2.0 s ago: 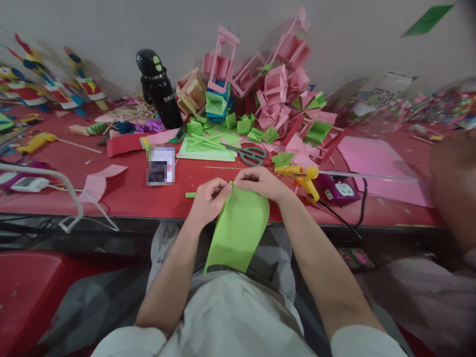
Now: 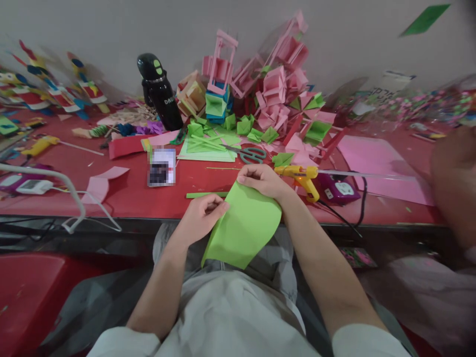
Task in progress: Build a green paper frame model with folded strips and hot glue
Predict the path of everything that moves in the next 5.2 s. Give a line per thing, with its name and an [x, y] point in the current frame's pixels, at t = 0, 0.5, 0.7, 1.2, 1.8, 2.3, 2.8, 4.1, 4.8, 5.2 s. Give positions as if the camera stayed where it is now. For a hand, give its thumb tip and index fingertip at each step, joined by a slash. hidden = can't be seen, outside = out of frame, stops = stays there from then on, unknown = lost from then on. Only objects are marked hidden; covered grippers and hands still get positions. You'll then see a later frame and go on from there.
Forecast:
green paper sheet: [242, 224] [236, 220] [237, 220] [236, 219] [237, 210] [240, 215] [240, 214] [240, 214] [233, 208] [229, 207]
left hand: [231, 205]/[222, 215] [224, 200]/[219, 204] [224, 199]/[213, 209] [220, 196]/[215, 202] [206, 192]/[207, 194] [241, 189]/[240, 195] [218, 192]/[213, 198] [202, 194]/[201, 200] [203, 186]/[200, 186] [203, 184]/[200, 183]
right hand: [235, 182]/[241, 184] [243, 170]/[249, 176] [252, 171]/[256, 177] [269, 185]/[269, 192] [270, 182]/[272, 189] [268, 184]/[269, 191] [272, 182]/[272, 188] [271, 182]/[271, 188] [270, 184]/[271, 183] [262, 190]/[262, 186]

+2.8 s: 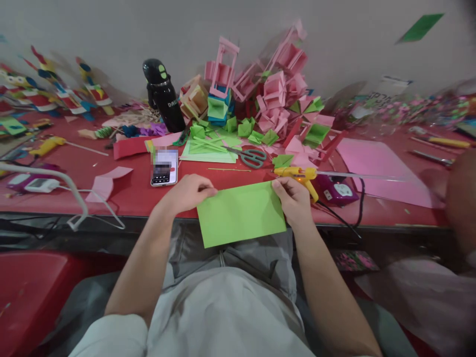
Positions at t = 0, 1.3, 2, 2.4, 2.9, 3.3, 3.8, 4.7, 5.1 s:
green paper sheet: [241, 213] [240, 213] [234, 208] [229, 207] [226, 211] [228, 214] [228, 214] [227, 194] [225, 193]
left hand: [219, 191]/[215, 198] [204, 193]/[202, 199] [204, 186]/[202, 186] [205, 183]/[202, 183] [205, 188]/[204, 185] [203, 192]/[204, 189] [205, 191]/[206, 191] [212, 174]/[216, 172] [217, 173]/[221, 174]
right hand: [271, 182]/[272, 188] [271, 182]/[271, 188] [270, 184]/[270, 183] [262, 189]/[262, 186] [260, 194]/[258, 188] [260, 193]/[258, 190] [258, 195]/[257, 191] [233, 173]/[228, 175] [235, 174]/[231, 176]

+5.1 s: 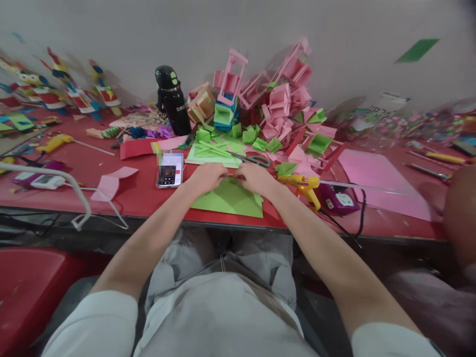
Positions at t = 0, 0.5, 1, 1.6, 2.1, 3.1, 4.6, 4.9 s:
left hand: [221, 177]/[225, 179] [214, 180]/[222, 179] [212, 181]/[216, 182] [226, 193]/[228, 182] stops
right hand: [239, 179]/[234, 181] [243, 179]/[237, 179] [246, 177]/[239, 179] [236, 190]/[231, 182] [232, 190]/[230, 178] [241, 190]/[238, 180] [238, 193]/[248, 177] [238, 192]/[247, 177]

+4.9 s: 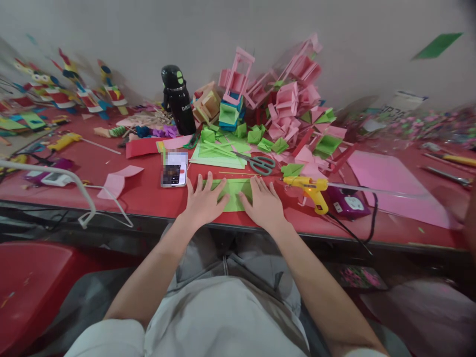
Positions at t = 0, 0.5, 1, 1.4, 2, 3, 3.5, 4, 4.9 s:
left hand: [228, 195]/[225, 179] [221, 183]/[224, 184] [218, 183]/[222, 182] [217, 181]/[222, 183] [225, 192]/[226, 187] [227, 201]/[222, 182] [228, 204]/[224, 184] [231, 201]/[224, 184] [217, 182]/[223, 184]
right hand: [243, 193]/[252, 178] [248, 183]/[246, 185] [250, 181]/[246, 182] [251, 183]/[246, 184] [248, 188]/[245, 191] [239, 198]/[240, 184] [238, 198]/[233, 183] [238, 194]/[239, 182] [246, 185]/[241, 184]

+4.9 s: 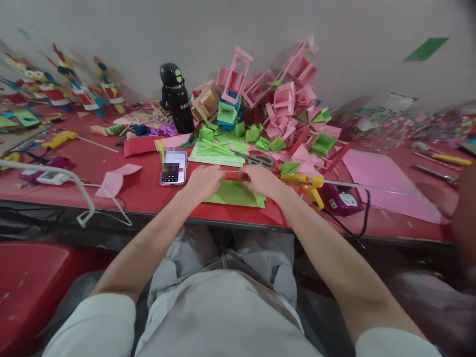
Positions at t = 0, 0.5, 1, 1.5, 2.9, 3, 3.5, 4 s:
left hand: [216, 180]/[222, 181] [226, 194]/[226, 186] [230, 198]/[230, 182] [229, 199]/[227, 183] [218, 183]/[220, 186] [220, 186]/[219, 188] [228, 199]/[228, 185] [228, 203]/[227, 185]
right hand: [245, 183]/[239, 182] [238, 195]/[236, 192] [238, 197]/[234, 182] [240, 196]/[239, 183] [249, 182]/[242, 185] [250, 186]/[242, 189] [236, 197]/[239, 186] [236, 200]/[238, 185]

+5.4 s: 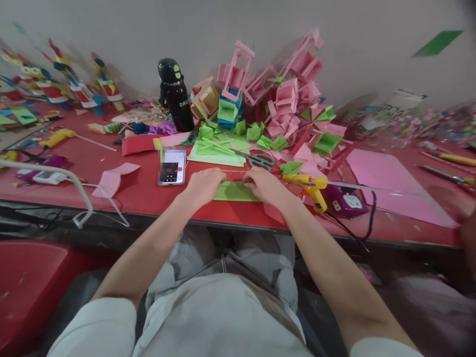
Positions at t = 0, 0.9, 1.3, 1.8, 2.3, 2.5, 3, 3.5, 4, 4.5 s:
left hand: [215, 184]/[222, 186] [231, 206]/[231, 188] [230, 205]/[229, 186] [229, 203]/[228, 184] [219, 184]/[227, 188] [217, 183]/[223, 182] [216, 187]/[222, 193] [213, 186]/[222, 191] [210, 188]/[222, 186] [225, 202]/[224, 184]
right hand: [247, 184]/[244, 184] [235, 198]/[237, 188] [236, 195]/[238, 184] [238, 197]/[239, 185] [244, 185]/[241, 184] [244, 184]/[241, 182] [251, 191]/[243, 196] [248, 184]/[239, 186] [247, 185]/[239, 187] [240, 194]/[239, 184]

